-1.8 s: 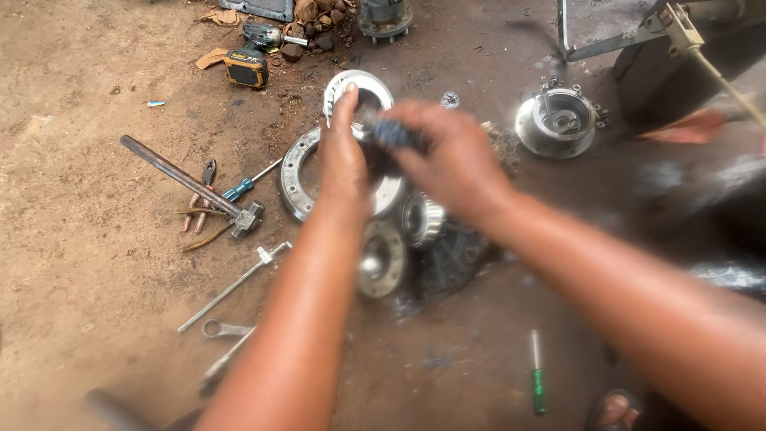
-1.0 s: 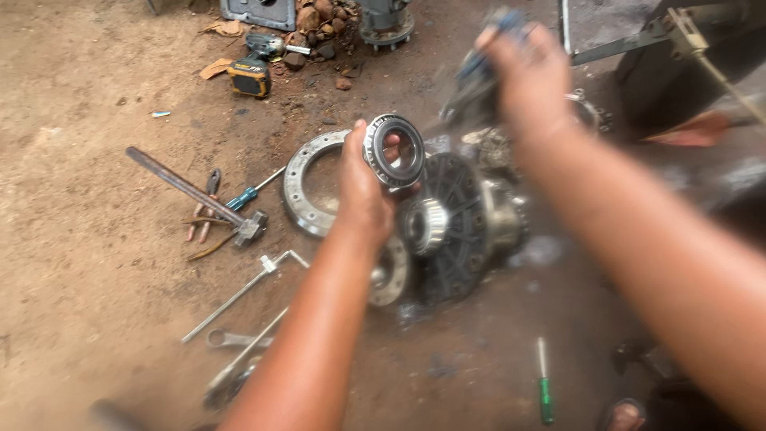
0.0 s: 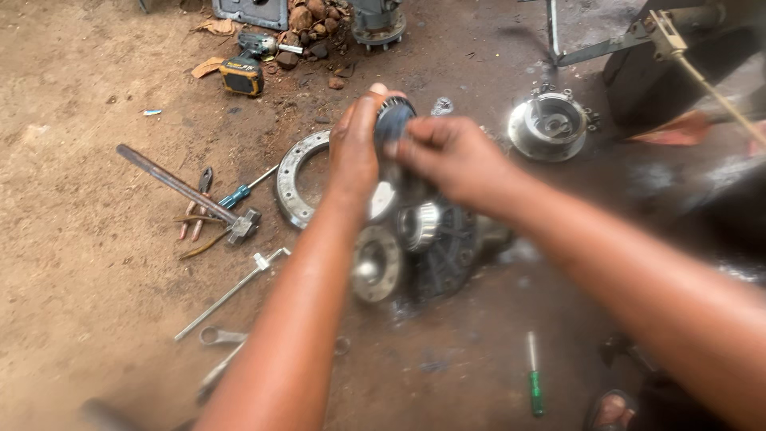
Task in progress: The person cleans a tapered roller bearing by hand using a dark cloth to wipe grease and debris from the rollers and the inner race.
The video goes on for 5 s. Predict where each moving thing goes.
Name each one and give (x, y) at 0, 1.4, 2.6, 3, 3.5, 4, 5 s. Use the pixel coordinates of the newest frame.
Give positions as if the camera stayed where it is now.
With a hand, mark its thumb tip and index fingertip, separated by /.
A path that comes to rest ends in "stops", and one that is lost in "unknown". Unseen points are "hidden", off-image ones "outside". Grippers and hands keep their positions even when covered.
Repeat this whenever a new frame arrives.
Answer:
steel tapered roller bearing: (393, 115) (394, 147) (392, 129) (387, 116) (394, 124) (417, 189) (404, 134)
dark blue-grey cleaning rag: (397, 132) (409, 136) (404, 100) (429, 122) (425, 98) (424, 172) (429, 114)
left hand: (372, 95)/(399, 103) (358, 83)/(380, 116) (406, 136)/(400, 116) (384, 122)/(368, 102) (385, 125)/(375, 107) (427, 206)/(419, 193) (415, 150)/(407, 143)
right hand: (389, 147)/(386, 151) (392, 130)/(391, 121) (417, 129)/(411, 102) (431, 132)/(416, 137) (418, 130)/(412, 123) (437, 196)/(429, 164) (435, 102)/(409, 130)

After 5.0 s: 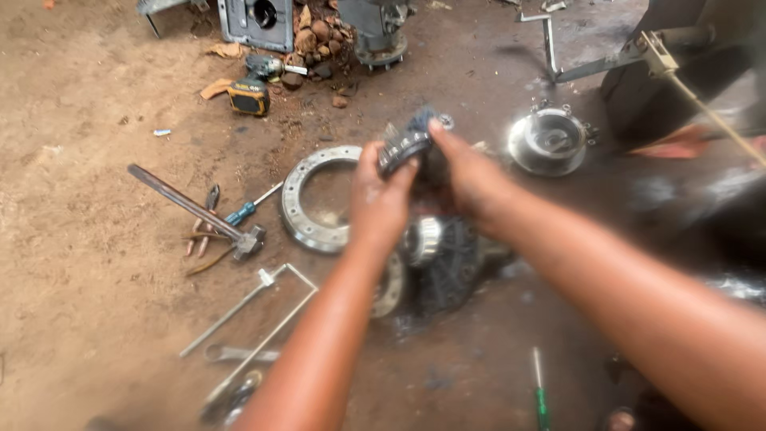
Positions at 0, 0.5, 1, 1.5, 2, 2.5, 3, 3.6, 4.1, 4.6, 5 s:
steel tapered roller bearing: (405, 153) (399, 183) (408, 164) (405, 152) (406, 136) (366, 159) (384, 171) (379, 176) (395, 192) (393, 186) (396, 183)
dark blue-grey cleaning rag: (429, 134) (399, 142) (412, 120) (403, 111) (406, 90) (352, 114) (367, 125) (370, 121) (388, 141) (385, 132) (383, 136)
left hand: (416, 169)/(408, 162) (397, 164)/(373, 164) (403, 145)/(401, 168) (403, 140)/(406, 146) (420, 153)/(418, 145) (380, 140)/(382, 154) (406, 142)/(409, 151) (380, 122)/(366, 154) (397, 131)/(404, 163) (398, 137)/(402, 163) (390, 116)/(393, 140)
right hand: (434, 123)/(410, 150) (411, 161)/(398, 128) (408, 129)/(417, 127) (411, 120)/(406, 112) (408, 112)/(405, 95) (359, 127)/(348, 107) (379, 112)/(375, 117) (505, 12)/(489, 7) (496, 44)/(493, 37) (489, 73)/(486, 58) (484, 40)/(485, 29)

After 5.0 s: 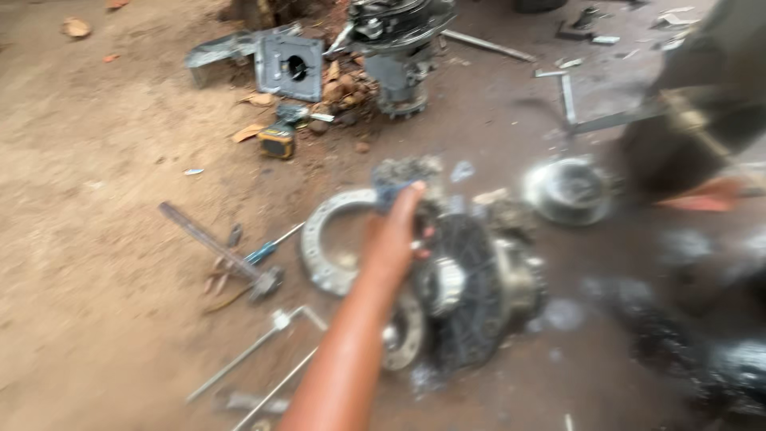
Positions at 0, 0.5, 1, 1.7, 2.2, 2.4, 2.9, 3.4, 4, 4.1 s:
steel tapered roller bearing: (419, 230) (425, 224) (434, 230) (413, 200) (411, 187) (410, 188) (402, 166) (412, 204) (411, 196) (417, 199)
dark blue-grey cleaning rag: (407, 183) (415, 178) (426, 183) (410, 182) (408, 162) (407, 156) (429, 146) (404, 173) (416, 170) (415, 163)
left hand: (415, 165)/(417, 187) (425, 182)/(435, 209) (440, 202)/(443, 209) (436, 205)/(432, 191) (421, 193)/(405, 171) (423, 189)/(414, 173) (418, 182)/(391, 172) (413, 193)/(399, 183) (427, 195)/(431, 190) (427, 198)/(425, 195)
right hand: (510, 97)/(509, 86) (621, 58)/(595, 35) (454, 172)/(442, 173) (424, 177)/(418, 172) (431, 161)/(422, 158) (425, 156)/(414, 153) (435, 166)/(440, 139) (421, 183)/(399, 160) (406, 175)/(411, 174) (408, 167)/(412, 170)

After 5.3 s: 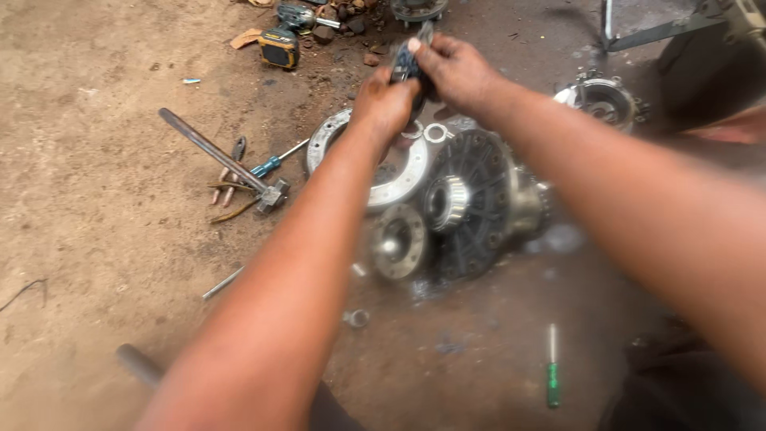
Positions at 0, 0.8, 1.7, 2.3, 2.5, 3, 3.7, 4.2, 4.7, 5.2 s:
steel tapered roller bearing: (409, 86) (431, 68) (423, 89) (423, 76) (438, 105) (416, 132) (428, 111) (417, 107) (405, 121) (410, 97)
dark blue-grey cleaning rag: (409, 60) (453, 61) (427, 61) (444, 50) (442, 77) (415, 94) (435, 69) (468, 62) (438, 100) (448, 98)
left hand: (415, 83)/(408, 78) (442, 95)/(429, 79) (436, 82)/(403, 71) (412, 34)/(411, 68) (425, 32)/(422, 93) (388, 51)/(406, 103) (395, 66)/(452, 82) (395, 45)/(416, 55) (413, 73)/(427, 81) (413, 56)/(408, 44)
right hand: (419, 54)/(421, 54) (453, 30)/(431, 40) (436, 56)/(413, 43) (438, 40)/(429, 36) (447, 40)/(435, 52) (424, 90)/(432, 77) (424, 73)/(431, 69) (462, 39)/(480, 31) (439, 150)/(427, 105) (454, 69)/(445, 79)

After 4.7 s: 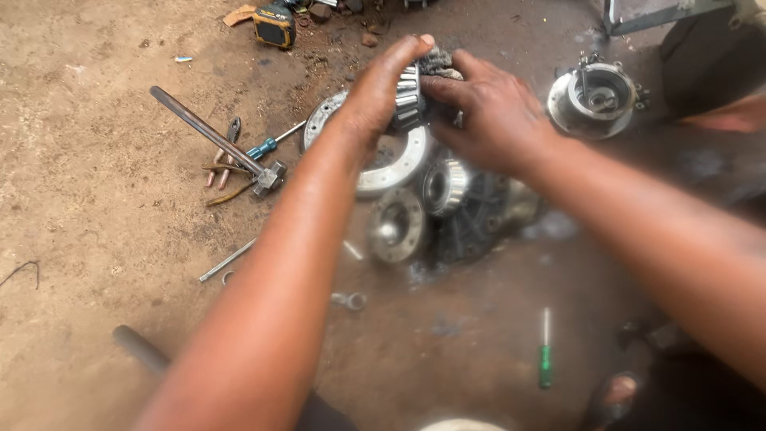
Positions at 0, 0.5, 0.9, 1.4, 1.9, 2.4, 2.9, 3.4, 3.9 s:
steel tapered roller bearing: (407, 98) (412, 72) (406, 82) (442, 85) (405, 99) (421, 94) (433, 101) (405, 107) (423, 113)
dark blue-grey cleaning rag: (440, 77) (451, 75) (436, 56) (470, 83) (471, 34) (443, 50) (454, 42) (412, 55) (431, 60)
left hand: (417, 46)/(429, 57) (417, 28)/(412, 16) (384, 17)/(407, 23) (455, 44)/(454, 52) (384, 41)/(410, 53) (400, 23)/(427, 81) (414, 37)/(427, 86) (374, 27)/(409, 64) (392, 32)/(417, 69)
right hand: (441, 128)/(429, 82) (459, 43)/(449, 54) (434, 87)/(428, 45) (451, 94)/(464, 68) (484, 25)/(458, 45) (443, 69)/(435, 66) (455, 81)/(454, 67) (424, 103)/(425, 74) (430, 89)/(436, 66)

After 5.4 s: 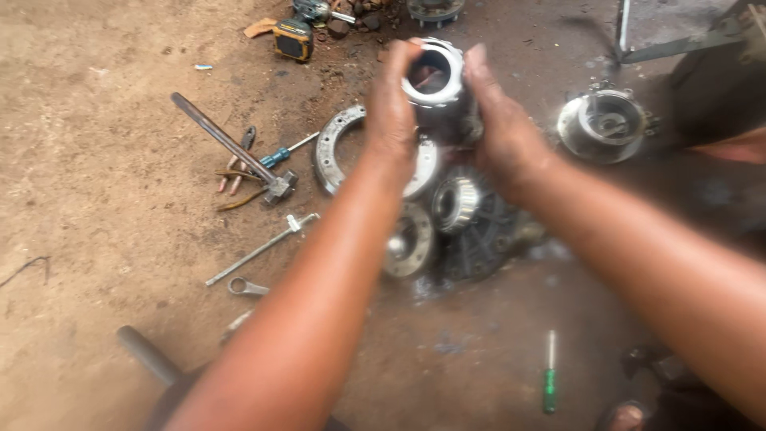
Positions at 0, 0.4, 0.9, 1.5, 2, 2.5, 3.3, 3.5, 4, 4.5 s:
steel tapered roller bearing: (431, 74) (429, 112) (449, 109) (432, 121) (439, 124) (457, 116) (432, 123) (401, 86) (436, 106) (414, 124)
dark blue-grey cleaning rag: (460, 117) (439, 89) (460, 84) (444, 93) (446, 97) (471, 90) (444, 95) (448, 108) (460, 67) (425, 96)
left hand: (412, 41)/(430, 48) (405, 39)/(449, 75) (430, 51)/(459, 90) (406, 61)/(432, 100) (415, 70)/(433, 92) (441, 59)/(466, 85) (414, 58)/(433, 105) (385, 39)/(418, 57) (419, 62)/(450, 87) (394, 58)/(430, 81)
right hand: (484, 56)/(443, 91) (443, 98)/(439, 86) (466, 80)/(467, 78) (444, 103)/(445, 96) (445, 104)/(448, 99) (474, 91)/(471, 85) (434, 102)/(438, 99) (444, 112)/(447, 106) (456, 95)/(456, 85) (428, 132)/(420, 111)

